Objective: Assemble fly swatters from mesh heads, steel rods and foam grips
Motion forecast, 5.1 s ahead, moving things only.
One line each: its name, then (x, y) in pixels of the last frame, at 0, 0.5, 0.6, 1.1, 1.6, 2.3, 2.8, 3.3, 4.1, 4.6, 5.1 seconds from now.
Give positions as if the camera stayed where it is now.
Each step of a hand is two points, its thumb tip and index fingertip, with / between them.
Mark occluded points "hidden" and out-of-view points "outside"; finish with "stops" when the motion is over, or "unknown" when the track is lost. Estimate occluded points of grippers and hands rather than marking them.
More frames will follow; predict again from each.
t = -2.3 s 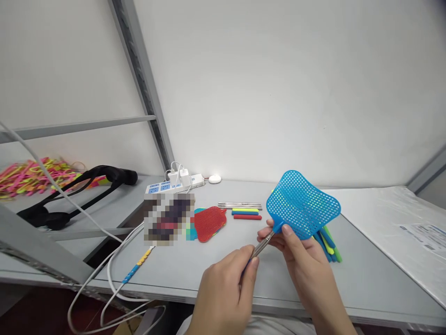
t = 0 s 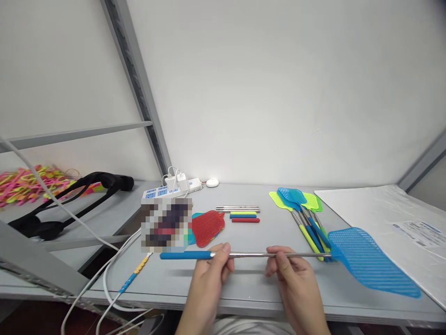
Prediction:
blue fly swatter: (293, 255) (282, 251) (289, 257) (301, 253) (292, 245) (330, 252) (304, 246) (326, 245) (330, 250) (350, 266) (316, 256)
left hand: (226, 243)/(228, 271) (203, 253)/(216, 278) (220, 257)/(233, 281) (231, 250)/(227, 280) (168, 239)/(170, 273) (216, 245)/(219, 278) (182, 235)/(180, 263) (190, 239)/(186, 263) (205, 240)/(209, 266) (225, 246)/(236, 274) (183, 237)/(193, 262)
right hand: (279, 251)/(270, 254) (307, 245)/(299, 244) (285, 252)/(276, 252) (285, 251)/(276, 251) (352, 230)/(344, 233) (313, 245)/(300, 249) (319, 239)/(310, 243) (365, 236)/(348, 242) (333, 242)/(321, 250) (283, 258)/(269, 266) (293, 253)/(286, 251)

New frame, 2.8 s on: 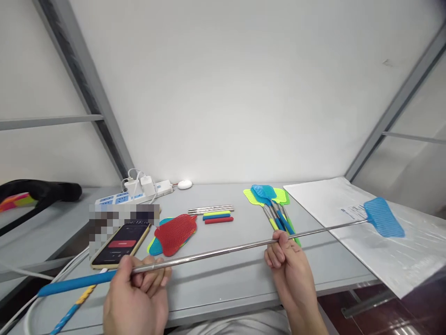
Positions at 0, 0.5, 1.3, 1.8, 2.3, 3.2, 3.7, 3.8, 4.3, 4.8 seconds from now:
blue fly swatter: (268, 242) (289, 238) (288, 243) (303, 256) (276, 251) (286, 279) (269, 254) (275, 261) (255, 256) (255, 250)
left hand: (138, 251)/(135, 284) (150, 253)/(144, 282) (168, 252)/(173, 280) (191, 254)/(203, 282) (140, 253)/(152, 279) (181, 252)/(192, 276) (154, 255)/(170, 277) (169, 254)/(184, 276) (169, 252)/(184, 270) (170, 254)/(186, 272)
right hand: (282, 233)/(275, 238) (317, 225)/(305, 232) (294, 234)/(284, 243) (249, 257)/(238, 267) (259, 250)/(254, 249) (232, 276)/(231, 266) (258, 255)/(257, 255) (247, 263)/(246, 262) (259, 258)/(249, 252) (280, 249)/(282, 273)

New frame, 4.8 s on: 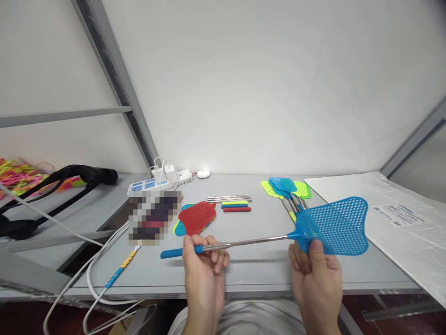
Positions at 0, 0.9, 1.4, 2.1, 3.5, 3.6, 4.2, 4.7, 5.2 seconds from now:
blue fly swatter: (279, 238) (382, 181) (307, 197) (312, 202) (280, 194) stops
red foam grip: (237, 209) (237, 209) (237, 209) (237, 209) (238, 214) (240, 218) (242, 236) (228, 241) (228, 237)
telescopic steel rod: hidden hidden hidden hidden hidden hidden (227, 200) (224, 190) (246, 196)
left hand: (194, 234)/(209, 252) (249, 244)/(244, 231) (220, 230)/(222, 235) (286, 247)/(287, 244) (247, 228)/(248, 216) (249, 231)/(250, 219) (239, 238)/(238, 239) (240, 238)/(236, 245) (233, 234)/(233, 243)
right hand: (304, 240)/(305, 263) (334, 202)/(326, 196) (300, 196)/(302, 192) (302, 200)/(305, 196) (234, 194)/(234, 190) (230, 197)/(230, 193) (230, 203)/(230, 200) (224, 194)/(231, 194) (240, 208)/(233, 209)

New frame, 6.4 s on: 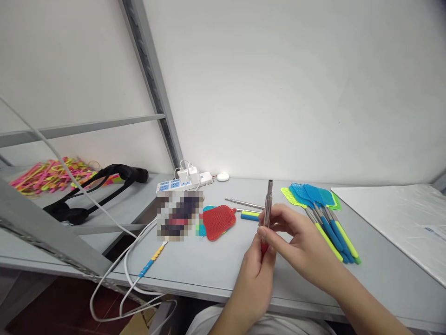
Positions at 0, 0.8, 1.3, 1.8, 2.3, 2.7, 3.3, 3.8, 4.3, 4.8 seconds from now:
red foam grip: (264, 248) (266, 256) (267, 260) (269, 263) (268, 264) (267, 261) (292, 247) (272, 253) (168, 253) (180, 254)
telescopic steel rod: (268, 209) (270, 221) (277, 224) (274, 224) (274, 227) (281, 224) (321, 240) (297, 238) (181, 222) (196, 224)
left hand: (275, 241)/(281, 236) (281, 251)/(283, 236) (242, 232)/(253, 235) (243, 229)/(254, 233) (247, 232)/(254, 234) (264, 250)/(263, 249) (278, 250)/(276, 266) (273, 264)/(268, 276) (179, 239)/(186, 245) (192, 241)/(197, 250)
right hand: (263, 228)/(260, 223) (261, 211)/(264, 238) (264, 211)/(264, 234) (257, 216)/(259, 238) (259, 218)/(260, 242) (270, 219)/(268, 240) (349, 216)/(342, 230) (320, 211)/(305, 222) (206, 249)/(209, 211) (209, 243)/(206, 227)

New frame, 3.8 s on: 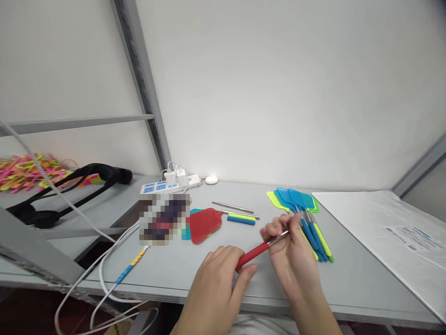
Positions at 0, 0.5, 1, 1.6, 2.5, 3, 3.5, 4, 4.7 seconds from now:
red foam grip: (252, 254) (149, 257) (162, 258) hidden hidden hidden hidden hidden hidden
telescopic steel rod: (276, 239) (165, 225) (180, 227) (260, 245) (306, 274) (304, 275) (304, 274) (292, 267) (255, 242)
red mesh swatter head: (205, 224) (197, 227) (205, 227) (327, 251) (371, 270) (375, 273) (383, 273) (368, 257) (312, 228)
left hand: (253, 265)/(248, 277) (161, 243)/(168, 249) (175, 244)/(180, 254) (248, 251)/(252, 249) (288, 280)/(290, 279) (288, 284)/(290, 279) (287, 282)/(291, 278) (274, 279)/(280, 273) (243, 250)/(249, 244)
right hand: (296, 214)/(283, 224) (189, 253)/(195, 215) (193, 247)/(191, 231) (319, 226)/(312, 233) (401, 253)/(357, 246) (419, 264)/(367, 248) (434, 267)/(373, 247) (405, 239)/(355, 232) (313, 229)/(310, 230)

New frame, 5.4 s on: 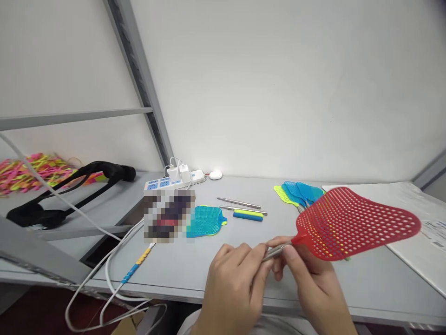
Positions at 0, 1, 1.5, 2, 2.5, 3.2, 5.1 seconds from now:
red foam grip: hidden hidden hidden (224, 239) (202, 260) (205, 261) (191, 242)
telescopic steel rod: (273, 251) (265, 244) (279, 239) (298, 250) (283, 259) (325, 259) (317, 244)
red mesh swatter head: (352, 223) (317, 216) (362, 218) (422, 267) (386, 261) outside outside
left hand: (264, 263)/(271, 252) (258, 253)/(263, 254) (248, 251)/(247, 261) (243, 246)/(257, 238) (265, 250)/(265, 280) (254, 245)/(256, 276) (169, 228)/(161, 246)
right hand: (283, 249)/(272, 245) (278, 235)/(277, 244) (318, 226)/(311, 229) (300, 240)/(284, 247) (290, 247)/(279, 257) (292, 245)/(282, 247) (367, 234)/(335, 225)

